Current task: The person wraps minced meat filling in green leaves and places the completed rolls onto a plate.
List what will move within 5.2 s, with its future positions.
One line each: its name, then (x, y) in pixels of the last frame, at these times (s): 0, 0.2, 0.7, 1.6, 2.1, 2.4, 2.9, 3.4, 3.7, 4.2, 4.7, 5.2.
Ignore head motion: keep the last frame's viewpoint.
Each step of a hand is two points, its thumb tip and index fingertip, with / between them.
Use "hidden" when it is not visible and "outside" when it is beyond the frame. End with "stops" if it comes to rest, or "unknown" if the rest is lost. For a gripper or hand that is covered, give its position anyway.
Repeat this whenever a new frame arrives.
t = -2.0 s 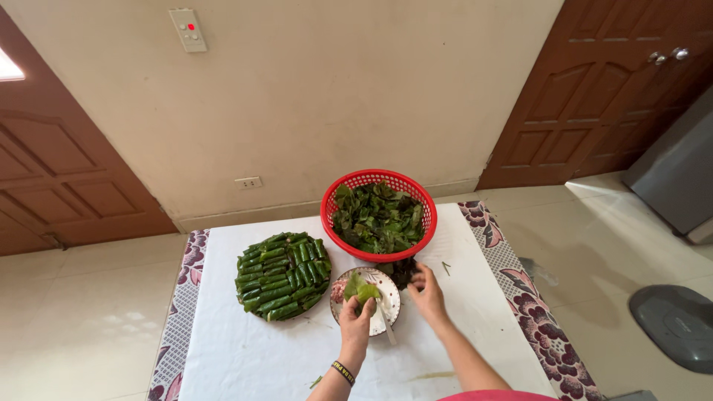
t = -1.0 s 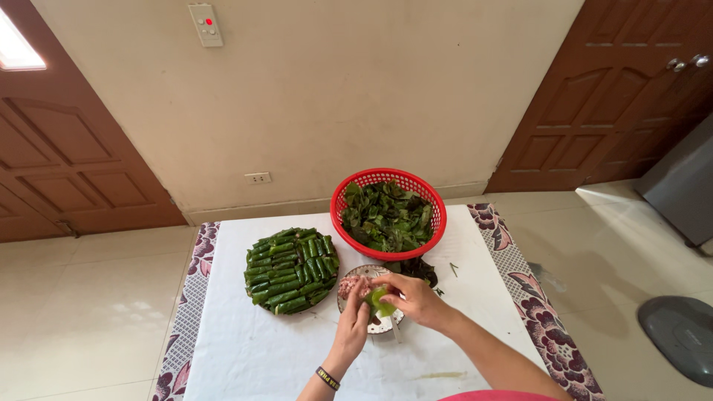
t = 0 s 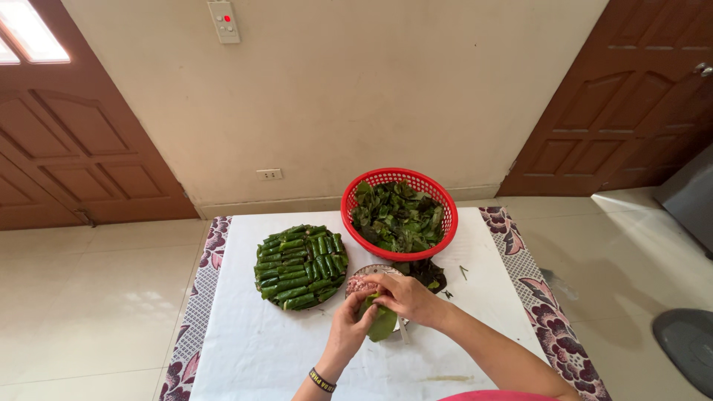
light green leaf: (380, 319) (374, 312) (369, 325) (338, 310) (345, 310) (350, 308) (342, 308) (351, 307) (365, 316) (368, 310) stops
metal spoon: (402, 327) (402, 327) (401, 318) (398, 302) (402, 307) (404, 291) (397, 286) stops
portion of minced meat: hidden hidden hidden hidden (383, 307) (382, 308) (382, 302) (381, 295) (362, 292) (362, 289) (364, 287) (368, 292)
left hand: (375, 308)/(376, 293) (370, 306)/(368, 285) (362, 314)/(365, 310) (328, 303)/(328, 302) (335, 300)/(335, 300) (340, 301)/(340, 301) (333, 300)/(334, 299) (343, 299)/(344, 297) (361, 299)/(365, 295) (364, 298)/(369, 291) stops
right hand: (377, 303)/(365, 278) (377, 290)/(375, 267) (370, 305)/(371, 307) (405, 318)/(399, 302) (415, 316)/(408, 307) (405, 306)/(402, 293) (382, 307)/(386, 303) (381, 297)/(381, 292) (369, 300)/(365, 292) (375, 299)/(372, 289) (374, 300)/(369, 285) (381, 294)/(376, 280)

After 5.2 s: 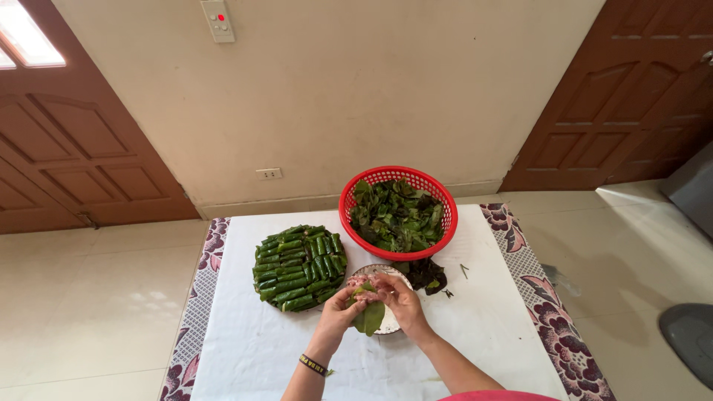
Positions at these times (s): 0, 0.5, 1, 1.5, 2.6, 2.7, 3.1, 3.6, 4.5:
light green leaf: (369, 312) (358, 302) (367, 291) (360, 293) (295, 228) (297, 228) (297, 228) hidden hidden
dark green leaf: hidden hidden hidden hidden hidden hidden hidden (407, 230) (407, 276)
left hand: (363, 300)/(365, 290) (354, 299)/(359, 289) (362, 296)/(362, 299) (355, 295)/(355, 295) (307, 240)/(305, 235) (307, 240)/(305, 237) (308, 242)/(306, 237) (336, 232)/(333, 227) (371, 256)/(394, 269)
right hand: (377, 296)/(372, 282) (371, 320)/(359, 297) (370, 295)/(369, 295) (365, 290)/(365, 292) (376, 292)/(374, 284) (374, 292)/(372, 283) (374, 292)/(370, 284) (402, 231)/(406, 225) (421, 270)/(417, 260)

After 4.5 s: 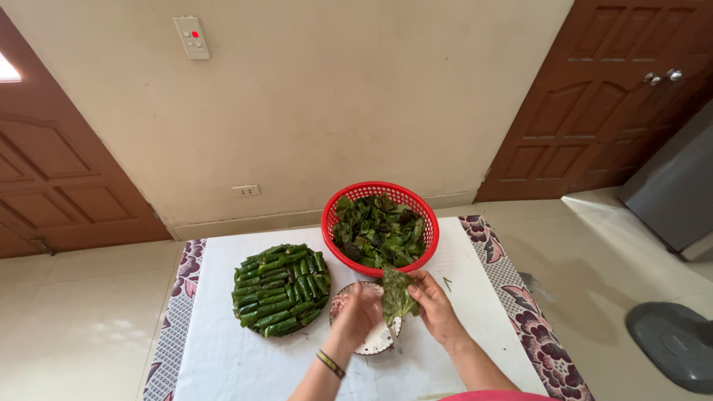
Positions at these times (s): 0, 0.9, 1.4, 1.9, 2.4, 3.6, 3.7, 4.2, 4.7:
metal spoon: (392, 333) (392, 333) (392, 333) (392, 333) hidden (385, 311) (374, 319) (378, 337) (382, 309)
dark green leaf: (398, 295) (384, 322) (373, 327) (373, 332) (362, 329) (334, 358) (336, 356) (336, 346) (338, 339)
left hand: (360, 276)/(384, 288) (364, 307)/(373, 305) (368, 311)/(368, 299) (349, 296)/(346, 284) (365, 324)/(367, 319) (333, 347)/(329, 343) (334, 346)/(330, 341) (333, 338)/(328, 332) (335, 329)/(334, 325)
right hand: (411, 288)/(406, 278) (399, 324)/(391, 311) (393, 350)/(378, 330) (377, 327)/(369, 320) (369, 334)/(375, 303) (396, 336)/(391, 315) (388, 340)/(381, 320) (394, 347)/(386, 335) (367, 333)/(376, 319)

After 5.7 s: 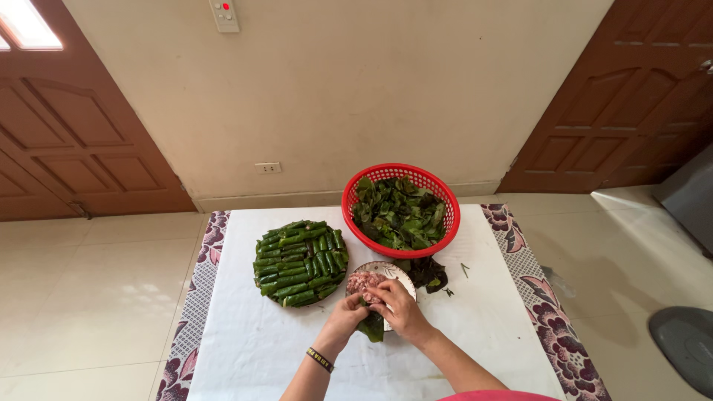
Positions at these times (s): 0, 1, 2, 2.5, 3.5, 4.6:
dark green leaf: (371, 322) (349, 305) (365, 315) (370, 317) (377, 286) (385, 288)
portion of minced meat: (370, 297) (346, 283) (360, 290) (365, 293) hidden hidden
left hand: (370, 308)/(375, 299) (348, 287)/(351, 278) (366, 296)/(367, 291) (370, 298)/(371, 292) (375, 297)/(373, 291) (376, 298)/(369, 289)
right hand: (374, 306)/(369, 291) (383, 295)/(385, 289) (372, 302)/(366, 291) (378, 297)/(373, 291) (390, 299)/(384, 291) (388, 313)/(385, 294)

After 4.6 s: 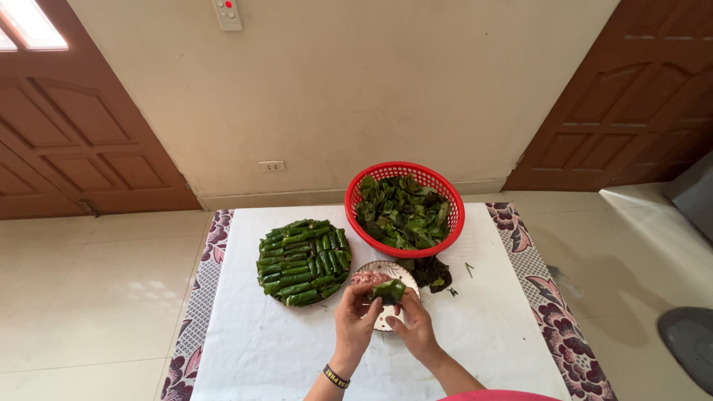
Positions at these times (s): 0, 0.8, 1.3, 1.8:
right hand: (392, 316)/(388, 297) (393, 290)/(389, 286) stops

